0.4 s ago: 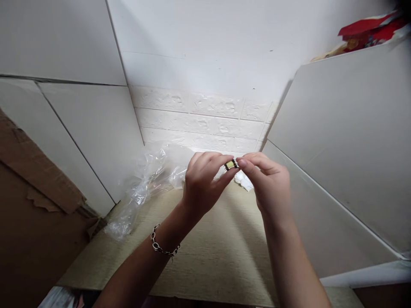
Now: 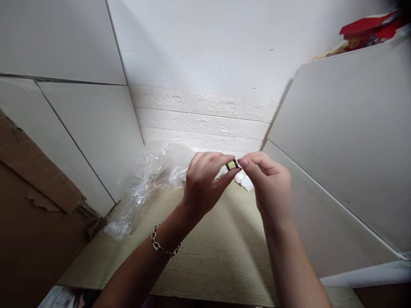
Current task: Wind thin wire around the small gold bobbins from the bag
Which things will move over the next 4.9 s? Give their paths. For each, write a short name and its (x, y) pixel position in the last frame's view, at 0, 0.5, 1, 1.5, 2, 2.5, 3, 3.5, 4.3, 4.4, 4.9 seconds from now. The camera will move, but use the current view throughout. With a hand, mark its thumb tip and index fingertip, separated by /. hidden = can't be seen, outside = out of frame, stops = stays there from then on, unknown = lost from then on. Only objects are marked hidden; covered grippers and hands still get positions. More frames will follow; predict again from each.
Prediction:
small black and gold bobbin with wire leads: (232, 164) (234, 166) (235, 167) (228, 167) (219, 167) (226, 164) (233, 170) (234, 169) (236, 173) (236, 174) (237, 176)
left hand: (239, 169)/(235, 161) (238, 172)/(236, 163) (238, 173)/(237, 164) (232, 169)/(229, 167) (221, 167)/(222, 167) (225, 158)/(232, 163) (230, 165)/(240, 170) (234, 168)/(239, 170) (236, 175)/(238, 176) (236, 174)/(240, 177) (233, 166)/(243, 175)
right hand: (242, 161)/(239, 168) (242, 161)/(242, 168) (242, 161)/(243, 168) (234, 163)/(235, 166) (224, 168)/(223, 171) (242, 170)/(240, 165) (241, 170)/(239, 171) (241, 170)/(235, 172) (243, 176)/(240, 179) (243, 176)/(240, 180) (256, 164)/(242, 154)

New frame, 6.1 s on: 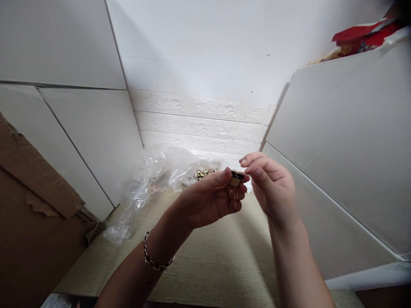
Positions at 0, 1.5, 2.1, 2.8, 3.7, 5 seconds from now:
small black and gold bobbin with wire leads: (236, 179) (240, 183) (246, 191) (253, 194) (266, 206) (230, 170)
left hand: (228, 167)/(244, 181) (234, 170)/(249, 184) (243, 180)/(250, 191) (249, 184)/(257, 195) (262, 198)/(273, 207) (234, 174)/(232, 165)
right hand: (252, 168)/(248, 177) (252, 173)/(248, 177) (247, 174)/(244, 181) (247, 174)/(243, 182) (241, 169)/(240, 177) (241, 175)/(238, 175)

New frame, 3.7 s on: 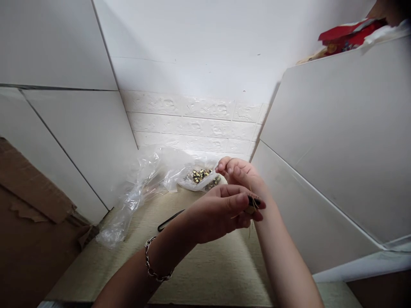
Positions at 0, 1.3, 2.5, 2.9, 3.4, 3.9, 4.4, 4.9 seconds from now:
small black and gold bobbin with wire leads: (253, 204) (221, 169) hidden (226, 171) (223, 171) (229, 174) (228, 180) (223, 175)
left hand: (248, 196)/(260, 204) (225, 173)/(223, 165) (220, 175)/(228, 166) (222, 175)/(227, 166) (230, 176)/(226, 165) (230, 178)/(233, 175) (229, 173)/(236, 185) (222, 168)/(226, 179)
right hand: (232, 168)/(230, 176) (231, 174)/(228, 174) (229, 172)/(228, 189) (232, 176)/(234, 191) (234, 174)/(238, 187) (236, 176)/(242, 190) (243, 176)/(250, 189) (232, 170)/(239, 181)

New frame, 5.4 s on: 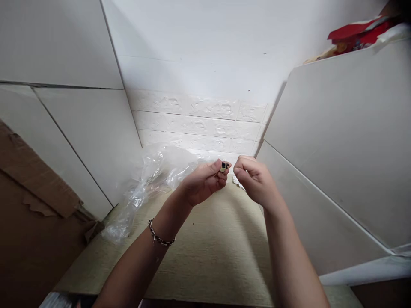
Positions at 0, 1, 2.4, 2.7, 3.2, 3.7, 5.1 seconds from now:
small black and gold bobbin with wire leads: (225, 167) (229, 170) (231, 172) (230, 168) (225, 164) (223, 163) (218, 158)
left hand: (222, 161)/(227, 166) (226, 164)/(235, 167) (232, 168)/(236, 175) (229, 166)/(234, 166) (231, 172)/(230, 158) (229, 168)/(229, 157) (224, 163)/(221, 154)
right hand: (236, 168)/(244, 181) (237, 169)/(233, 170) (238, 171)/(234, 173) (240, 169)/(235, 168) (237, 162)/(229, 170) (230, 159)/(229, 171) (237, 155)/(229, 156)

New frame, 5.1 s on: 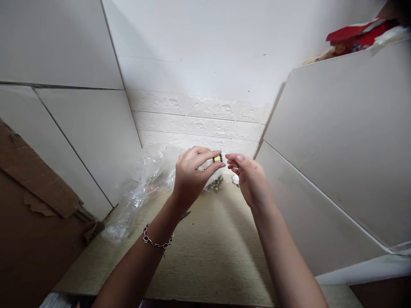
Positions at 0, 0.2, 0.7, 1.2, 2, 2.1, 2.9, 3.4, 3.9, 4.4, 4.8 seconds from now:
small black and gold bobbin with wire leads: (218, 158) (216, 157) (219, 159) (220, 161) (221, 162) (219, 160) (222, 162) stops
left hand: (224, 163)/(220, 154) (222, 161)/(219, 152) (225, 163)/(222, 154) (225, 163)/(222, 155) (225, 164)/(221, 158) (223, 163)/(219, 157) (227, 165)/(223, 158) (230, 169)/(227, 160) (230, 170)/(227, 163) (231, 168)/(226, 160) (230, 168)/(224, 161)
right hand: (236, 155)/(229, 156) (231, 157)/(224, 154) (229, 160)/(228, 161) (227, 160)/(225, 162) (243, 156)/(242, 162) (247, 155)/(245, 157) (232, 160)/(228, 163) (235, 160)/(233, 168) (235, 161)/(235, 168) (240, 161)/(240, 171) (237, 162)/(235, 166)

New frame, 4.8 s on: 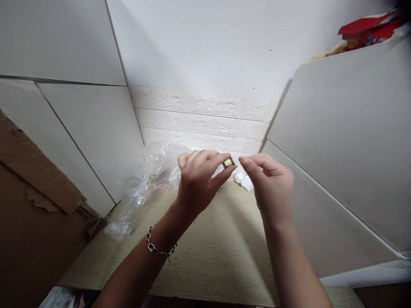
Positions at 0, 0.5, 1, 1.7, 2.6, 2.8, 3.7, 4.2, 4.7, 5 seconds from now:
small black and gold bobbin with wire leads: (228, 163) (229, 163) (230, 164) (232, 165) (220, 168) (219, 166) hidden hidden (223, 160) (224, 159)
left hand: (235, 167)/(229, 159) (235, 167)/(230, 159) (235, 167)/(231, 159) (236, 169)/(233, 161) (222, 169)/(221, 169) (220, 168)/(218, 166) (218, 159)/(221, 155) (218, 159)/(221, 155) (227, 163)/(224, 156) (230, 162)/(227, 156)
right hand: (243, 160)/(240, 165) (240, 161)/(237, 163) (241, 161)/(238, 165) (242, 161)/(242, 170) (227, 165)/(227, 169) (225, 169)/(223, 172) (224, 164)/(222, 175) (223, 165)/(225, 175) (232, 164)/(233, 170) (236, 164)/(237, 170)

